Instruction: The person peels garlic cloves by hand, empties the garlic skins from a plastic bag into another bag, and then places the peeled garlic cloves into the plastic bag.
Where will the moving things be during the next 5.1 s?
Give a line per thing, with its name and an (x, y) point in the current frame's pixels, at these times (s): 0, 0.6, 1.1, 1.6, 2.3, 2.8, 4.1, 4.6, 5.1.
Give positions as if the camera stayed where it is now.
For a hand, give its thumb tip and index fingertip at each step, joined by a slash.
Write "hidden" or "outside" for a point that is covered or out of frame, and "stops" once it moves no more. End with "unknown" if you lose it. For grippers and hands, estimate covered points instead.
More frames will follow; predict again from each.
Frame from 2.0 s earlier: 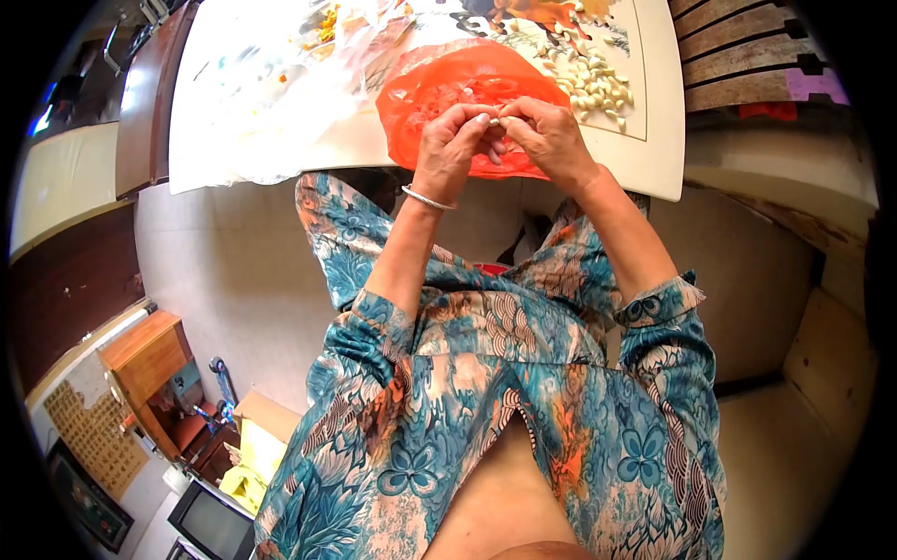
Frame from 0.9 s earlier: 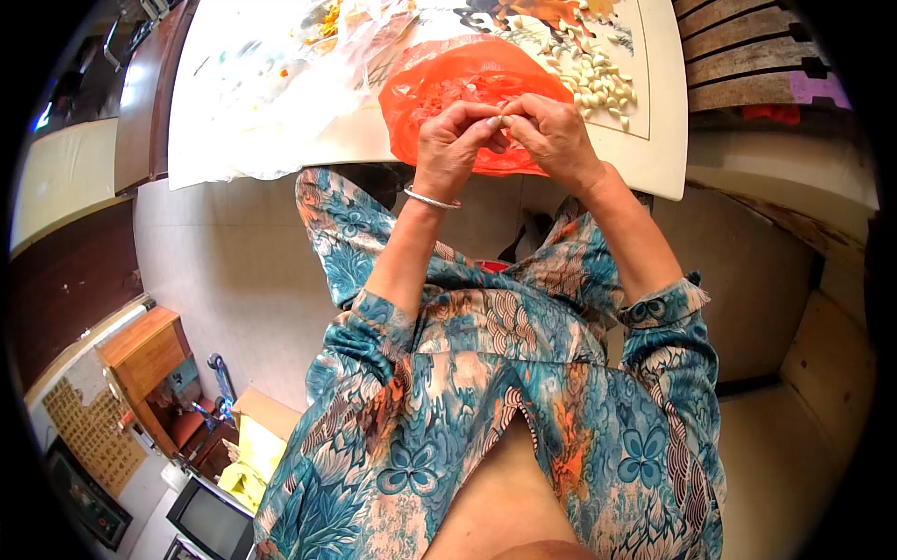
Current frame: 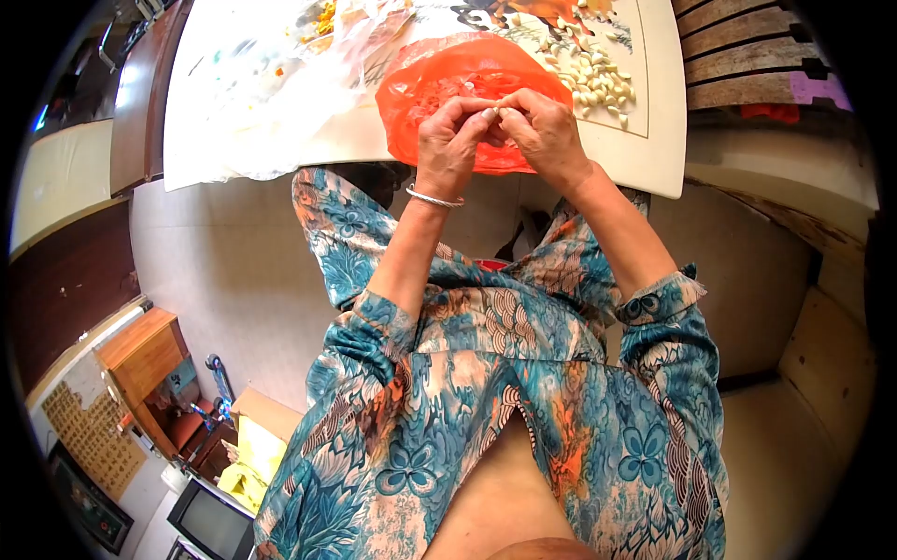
small garlic clove: (495, 111) (486, 112) (496, 123) (498, 119) (495, 116) (494, 115) (509, 126) (508, 129) (504, 118)
left hand: (490, 115)/(496, 109) (488, 116)/(490, 106) (490, 126)/(492, 117) (492, 123)/(494, 114) (479, 118)/(491, 110) (482, 116)/(496, 108) (508, 132)/(507, 121) (498, 135)/(505, 121) (503, 122)/(505, 115)
right hand: (506, 111)/(506, 116) (506, 113)/(503, 110) (504, 122)/(502, 121) (508, 117)/(507, 117) (506, 117)/(502, 119) (503, 116)/(498, 119) (524, 126)/(515, 128) (521, 125)/(514, 128) (522, 119)/(516, 124)

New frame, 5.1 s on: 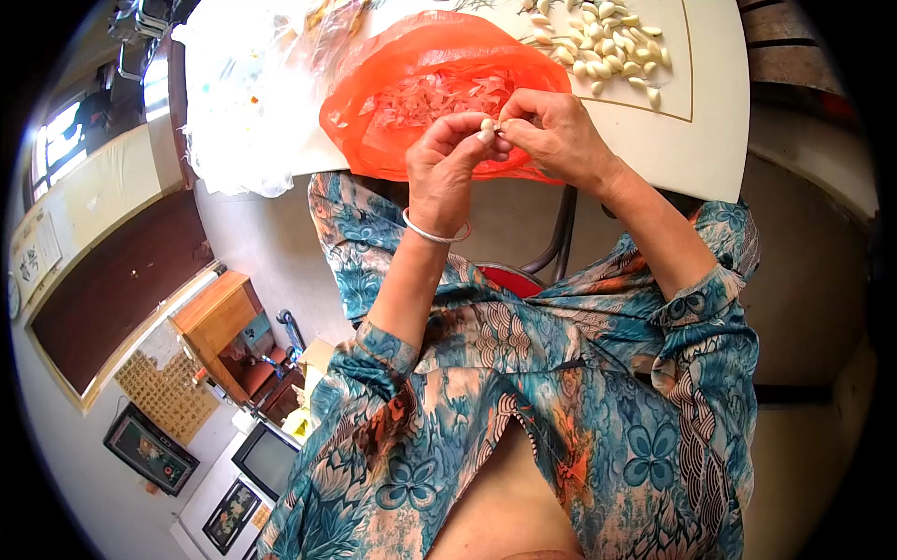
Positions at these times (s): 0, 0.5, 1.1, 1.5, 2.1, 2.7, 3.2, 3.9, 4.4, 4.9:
small garlic clove: (488, 125) (459, 114) (490, 125) (494, 131) (497, 133) (496, 131) (491, 129) (479, 125) (490, 130) (487, 131)
left hand: (484, 133)/(490, 119) (452, 120)/(464, 107) (482, 132)/(487, 117) (489, 137)/(494, 123) (492, 138)/(494, 124) (482, 133)/(492, 121) (471, 130)/(478, 119) (466, 131)/(465, 117) (474, 134)/(479, 123) (479, 137)/(483, 122)

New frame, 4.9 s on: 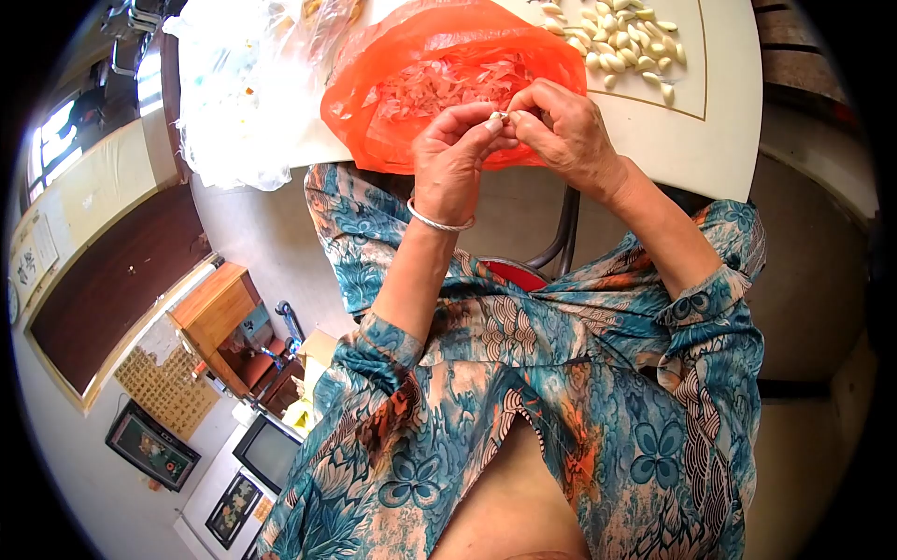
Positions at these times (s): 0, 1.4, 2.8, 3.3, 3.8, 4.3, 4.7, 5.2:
right hand: (520, 115)/(520, 113) (512, 127)/(508, 122) (512, 138)/(510, 117) (506, 142)/(507, 119) (518, 137)/(511, 124) stops

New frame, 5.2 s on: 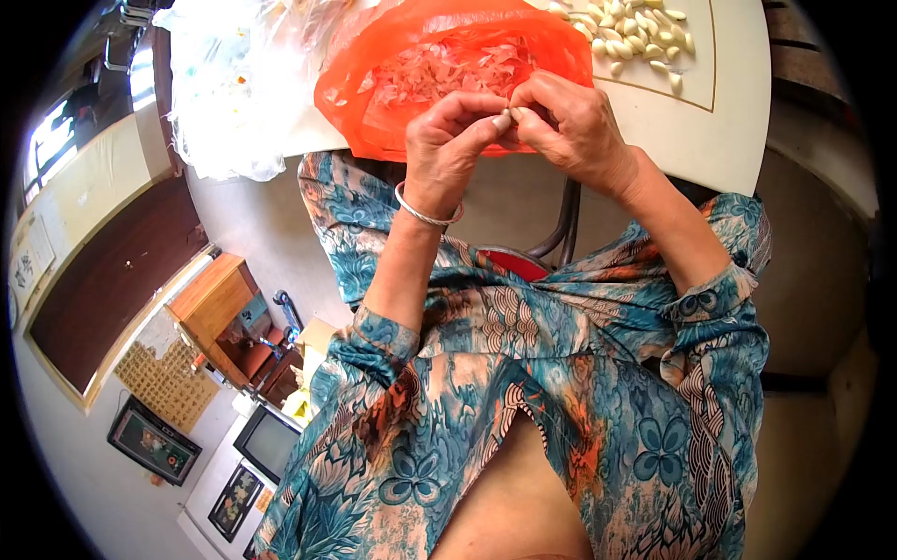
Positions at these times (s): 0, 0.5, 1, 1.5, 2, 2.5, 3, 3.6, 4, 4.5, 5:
small garlic clove: (507, 113) (496, 106) (483, 101) (496, 107) (500, 104) (504, 110) (512, 113) (501, 105) (504, 106) (503, 110) (491, 88)
left hand: (502, 116)/(504, 104) (486, 106)/(491, 98) (470, 104)/(477, 88) (476, 108)/(486, 93) (486, 111)/(495, 90) (490, 112)/(502, 93) (505, 118)/(512, 100) (489, 109)/(500, 88) (493, 109)/(502, 92) (496, 113)/(492, 85) (490, 83)/(500, 71)
right hand: (522, 110)/(526, 110) (523, 108)/(529, 107) (524, 105)/(529, 102) (516, 117)/(516, 105) (519, 112)/(520, 102) (525, 106)/(520, 103) (526, 101)/(522, 98) (526, 107)/(519, 99) (531, 109)/(528, 104) (530, 104)/(519, 95) (534, 93)/(531, 89)

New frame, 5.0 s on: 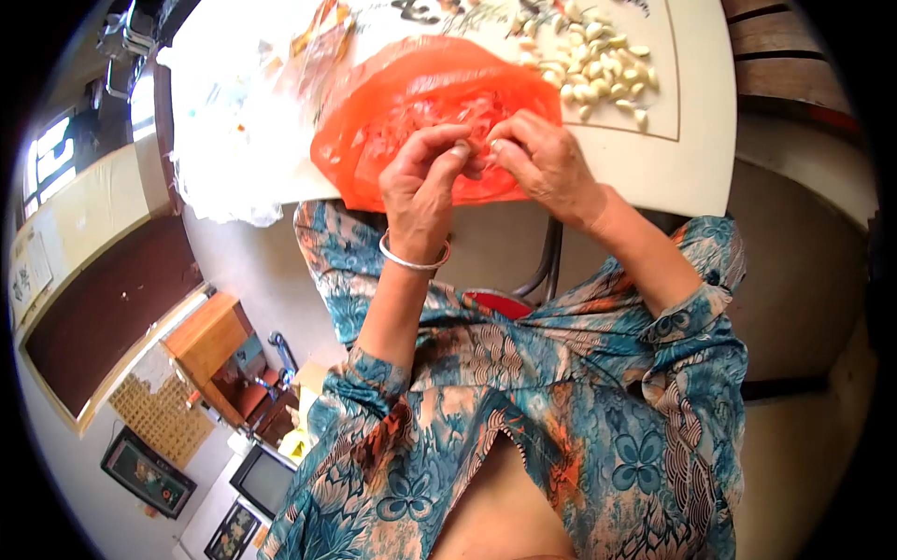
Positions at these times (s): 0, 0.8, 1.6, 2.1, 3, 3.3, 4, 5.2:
red plastic bag: (436, 122) (436, 122) (436, 122) (436, 122) (436, 122) (436, 122) (465, 103) (487, 103)
plump garlic clove: hidden (498, 133) (470, 140) (484, 157) (483, 149) (440, 148) (495, 218) (490, 219)
left hand: (462, 140)/(471, 128) (499, 27)/(503, 23) (466, 147)/(468, 127) (480, 168)/(479, 133) (464, 146)/(473, 140) (425, 150)/(435, 145) (487, 215)/(492, 179) (476, 210)/(488, 197)
right hand: (502, 144)/(500, 140) (500, 137)/(495, 121) (501, 138)/(495, 127) (498, 160)/(487, 159) (495, 157)/(485, 144) (509, 168)/(492, 153) (562, 117)/(583, 103) (619, 119)/(626, 111)

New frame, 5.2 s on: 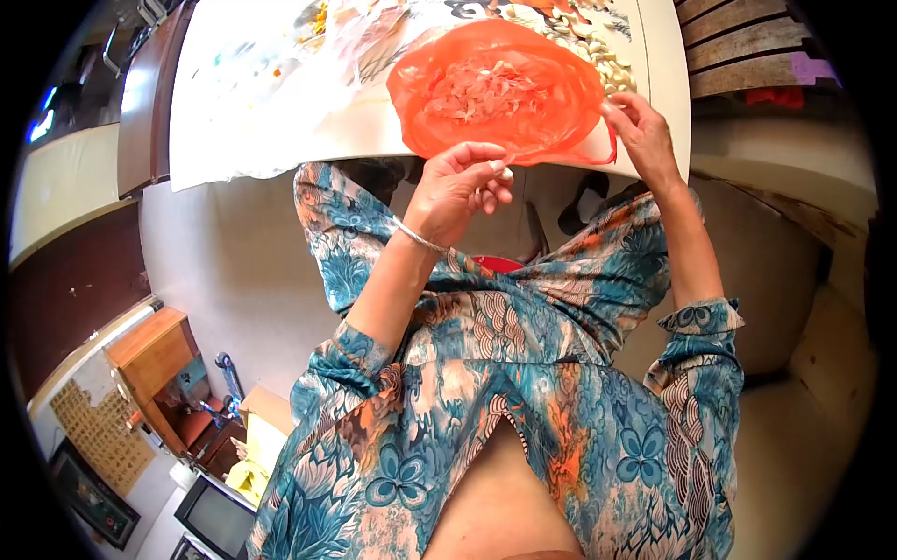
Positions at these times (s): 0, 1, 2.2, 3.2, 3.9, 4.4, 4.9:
plump garlic clove: (506, 172) (508, 129) (481, 111) (510, 133) stops
left hand: (494, 162)/(504, 154) (493, 121)/(503, 122) (469, 107)/(484, 108) (502, 129)/(503, 121) (515, 140)/(512, 116) (501, 136)/(507, 126) (511, 133)/(510, 122)
right hand: (607, 107)/(611, 105) (525, 138)/(518, 129) (528, 129)/(522, 129) (524, 136)/(517, 133) (538, 125)/(537, 124) (534, 117)/(524, 115) (525, 126)/(520, 131)

